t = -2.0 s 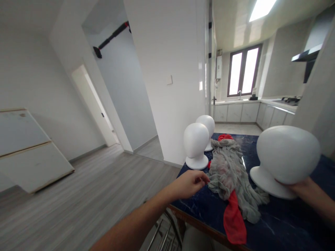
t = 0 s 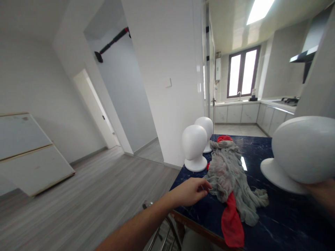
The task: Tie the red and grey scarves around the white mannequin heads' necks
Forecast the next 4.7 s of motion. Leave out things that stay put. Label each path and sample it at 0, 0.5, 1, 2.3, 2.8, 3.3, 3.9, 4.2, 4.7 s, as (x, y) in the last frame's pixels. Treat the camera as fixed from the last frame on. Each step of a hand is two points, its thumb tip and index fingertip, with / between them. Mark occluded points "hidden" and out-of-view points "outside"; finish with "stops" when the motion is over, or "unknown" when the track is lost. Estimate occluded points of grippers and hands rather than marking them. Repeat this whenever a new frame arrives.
white mannequin head: hidden hidden (283, 161) (281, 158) (275, 160) (276, 160) (318, 160) stops
grey scarf: (231, 176) (231, 176) (231, 176) (228, 170) (227, 167) (229, 167) (238, 172) (247, 178) outside
left hand: (208, 195)/(212, 191) (209, 196)/(213, 192) (213, 195)/(218, 191) (229, 150)/(225, 141) (226, 145)/(223, 143) (227, 126)/(227, 128) (278, 103)/(283, 100) (294, 79)/(305, 65) (219, 70)/(221, 63)

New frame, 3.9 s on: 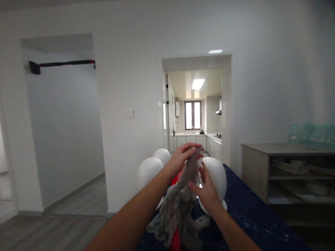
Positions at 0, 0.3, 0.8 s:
grey scarf: (179, 204) (182, 206) (253, 165)
left hand: (197, 148)/(201, 146) (197, 139)/(200, 132) (166, 124)/(167, 119)
right hand: (189, 182)/(200, 164) (191, 171)/(191, 169) (251, 166)/(249, 168)

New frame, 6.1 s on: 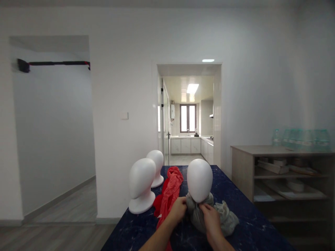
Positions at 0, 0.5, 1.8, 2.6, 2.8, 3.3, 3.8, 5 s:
grey scarf: (202, 215) (202, 215) (207, 216) (207, 221) (207, 218) (202, 213) (200, 212) (200, 216)

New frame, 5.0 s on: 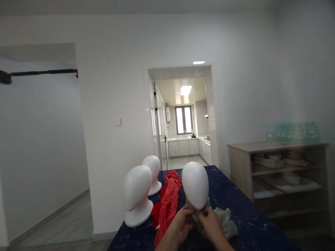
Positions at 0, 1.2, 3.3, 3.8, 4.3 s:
grey scarf: (200, 222) (195, 219) (193, 227) (200, 222) (198, 227)
left hand: (195, 213)/(193, 206) (190, 207)/(190, 205) unknown
right hand: (198, 213)/(198, 212) (205, 211)/(208, 210) (206, 219)/(213, 226) (200, 216)/(202, 214) (192, 214)/(197, 198)

